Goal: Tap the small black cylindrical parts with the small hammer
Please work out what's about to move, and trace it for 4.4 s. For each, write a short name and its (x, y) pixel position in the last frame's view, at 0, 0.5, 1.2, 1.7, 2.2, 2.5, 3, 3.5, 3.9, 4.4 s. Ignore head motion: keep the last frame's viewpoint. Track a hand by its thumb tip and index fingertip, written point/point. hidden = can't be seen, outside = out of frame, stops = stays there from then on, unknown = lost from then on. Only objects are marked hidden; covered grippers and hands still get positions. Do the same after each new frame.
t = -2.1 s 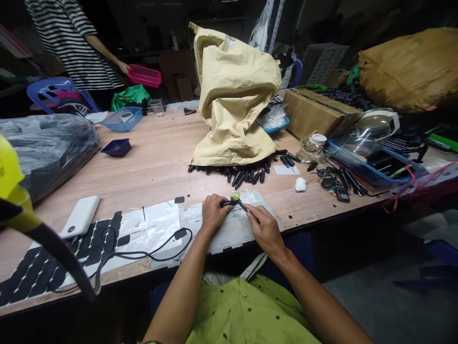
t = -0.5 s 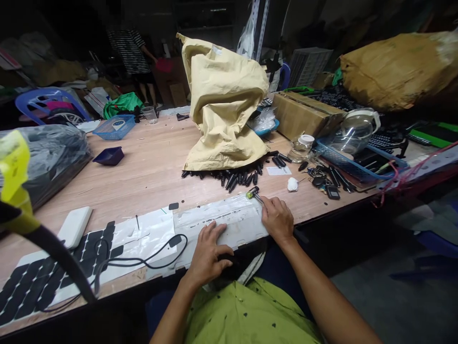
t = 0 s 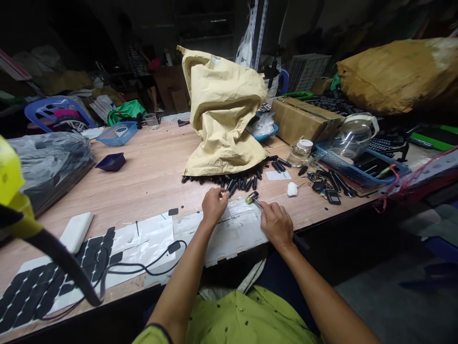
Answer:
small hammer with yellow-green tip: (257, 203) (256, 202) (243, 210) (237, 213) (252, 204) (261, 200) (259, 201) (258, 201) (257, 201) (244, 210)
small black cylindrical part: hidden (224, 191) (222, 214) (223, 213) (225, 213) (226, 214) hidden hidden hidden hidden
small black cylindrical part: hidden hidden hidden hidden hidden hidden hidden (232, 189) (223, 207) (224, 211)
left hand: (227, 193)/(227, 194) (225, 194)/(224, 196) (221, 216)/(223, 212) (223, 215)/(225, 212) (224, 216)/(225, 212) (223, 216)/(225, 214) (237, 274)/(240, 267) (233, 193)/(231, 192) (223, 208)/(222, 207) (221, 214)/(224, 210)
right hand: (265, 210)/(259, 202) (263, 210)/(257, 202) (252, 217)/(243, 210) (244, 221)/(234, 213) (261, 212)/(253, 206) (269, 208)/(263, 202) (268, 209)/(262, 202) (266, 209)/(260, 202) (265, 209)/(259, 202) (253, 216)/(245, 210)

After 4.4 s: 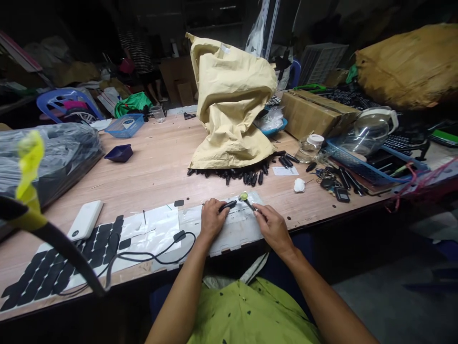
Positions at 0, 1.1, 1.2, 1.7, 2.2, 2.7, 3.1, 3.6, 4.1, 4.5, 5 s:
small hammer with yellow-green tip: (249, 204) (260, 198) (262, 197) (260, 198) (258, 199) (258, 198) (259, 198) (244, 207) (242, 206) (248, 202) (252, 200)
small black cylindrical part: hidden hidden hidden hidden (227, 181) (224, 202) (227, 207) (227, 207) (228, 206) (229, 207) (230, 221)
left hand: (225, 208)/(228, 204) (229, 208)/(231, 205) (229, 208)/(231, 205) (235, 271)/(238, 263) (231, 183)/(226, 183) (222, 204)/(221, 204) (225, 209)/(227, 207) (226, 209)/(228, 205) (227, 209)/(229, 205) (227, 209)/(229, 205) (230, 225)/(233, 221)
right hand: (257, 211)/(250, 205) (268, 205)/(261, 199) (270, 204)/(264, 199) (268, 205)/(263, 199) (266, 205)/(261, 199) (265, 205)/(261, 200) (267, 205)/(263, 199) (251, 213)/(243, 207) (249, 212)/(240, 207) (255, 209)/(247, 203) (261, 206)/(255, 200)

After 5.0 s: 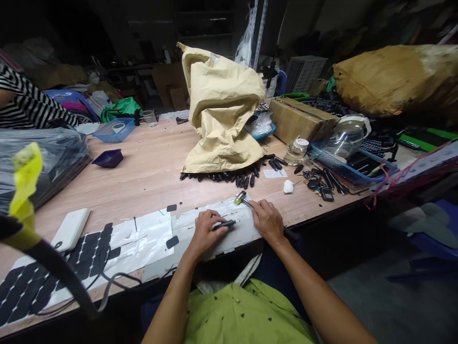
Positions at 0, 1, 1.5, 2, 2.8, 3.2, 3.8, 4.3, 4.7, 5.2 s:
small hammer with yellow-green tip: (245, 203) (244, 204) (244, 202) (246, 203) (231, 213) (245, 201) stops
small black cylindrical part: hidden (180, 177) (201, 197) (220, 210) (224, 210) (225, 211) hidden hidden hidden hidden
small black cylindrical part: hidden hidden hidden hidden hidden hidden hidden hidden (190, 179) (218, 206)
left hand: (224, 228)/(227, 224) (182, 177)/(181, 173) (202, 200)/(201, 196) (217, 213)/(220, 207) (222, 214)/(224, 210) (222, 213)/(225, 210) (225, 260)/(230, 254) (203, 186)/(202, 182) (191, 182)/(191, 182) (213, 211)/(214, 207)
right hand: (254, 208)/(248, 202) (253, 210)/(247, 204) (252, 209)/(248, 203) (253, 208)/(246, 203) (237, 218)/(229, 214) (252, 206)/(246, 201) stops

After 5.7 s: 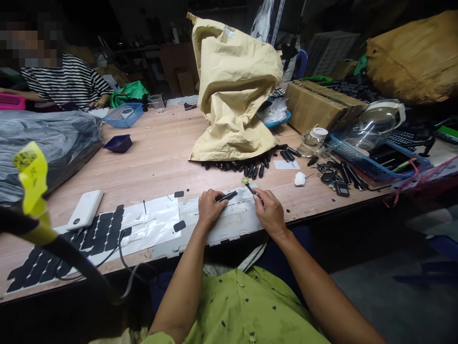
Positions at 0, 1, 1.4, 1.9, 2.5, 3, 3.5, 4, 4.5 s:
small hammer with yellow-green tip: (250, 189) (242, 194) (249, 190) stops
small black cylindrical part: hidden hidden hidden hidden (203, 166) (216, 182) (233, 198) (237, 201) (229, 199)
left hand: (223, 201)/(225, 197) (226, 201)/(227, 198) (227, 208)/(228, 205) (229, 257)/(235, 247) (206, 165)/(206, 166) (214, 187)/(214, 186) (222, 199)/(230, 189) (233, 203)/(233, 197) (225, 201)/(226, 198)

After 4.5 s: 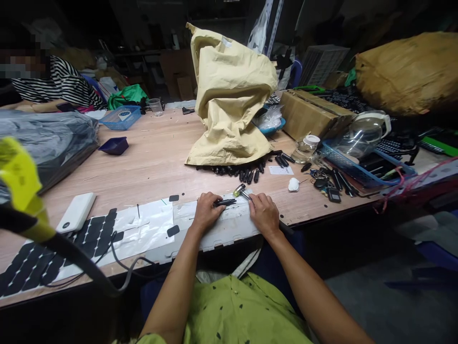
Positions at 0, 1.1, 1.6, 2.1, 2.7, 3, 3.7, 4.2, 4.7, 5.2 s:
small hammer with yellow-green tip: (244, 195) (237, 202) (248, 196) (247, 197) (246, 198) (245, 198) (246, 198) (251, 196) (238, 198) (243, 199)
small black cylindrical part: (225, 203) (227, 202) (230, 202) (237, 227) hidden hidden hidden hidden hidden hidden
left hand: (222, 205)/(223, 201) (225, 203)/(227, 201) (224, 203)/(227, 201) (228, 227)/(231, 226) (234, 183)/(235, 183) (240, 176)/(239, 178) (218, 203)/(219, 202) (221, 204)/(224, 199) stops
right hand: (252, 201)/(247, 196) (242, 208)/(234, 203) (255, 203)/(249, 199) (255, 204)/(250, 199) (253, 204)/(249, 199) (251, 205)/(248, 200) (253, 204)/(249, 199) (256, 202)/(250, 197) (243, 203)/(235, 197) (247, 205)/(239, 199)

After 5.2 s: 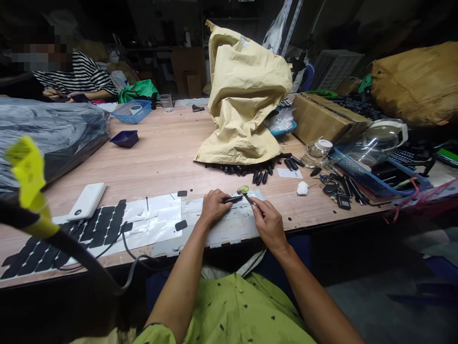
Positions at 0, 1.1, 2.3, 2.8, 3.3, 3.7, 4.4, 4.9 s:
small hammer with yellow-green tip: (250, 199) (260, 199) (255, 198) (254, 198) (257, 197) (250, 200) (244, 205) (252, 199)
small black cylindrical part: hidden hidden hidden (238, 187) (228, 202) (229, 202) stops
left hand: (228, 203)/(232, 198) (229, 204)/(232, 200) (250, 176)/(252, 180) (233, 191)/(234, 189) (227, 206)/(229, 202) (229, 205)/(231, 201) stops
right hand: (254, 205)/(246, 199) (266, 205)/(261, 199) (261, 207)/(256, 200) (261, 206)/(256, 200) (264, 205)/(258, 198) (257, 206)/(249, 200) (249, 211)/(241, 204) (257, 203)/(250, 198)

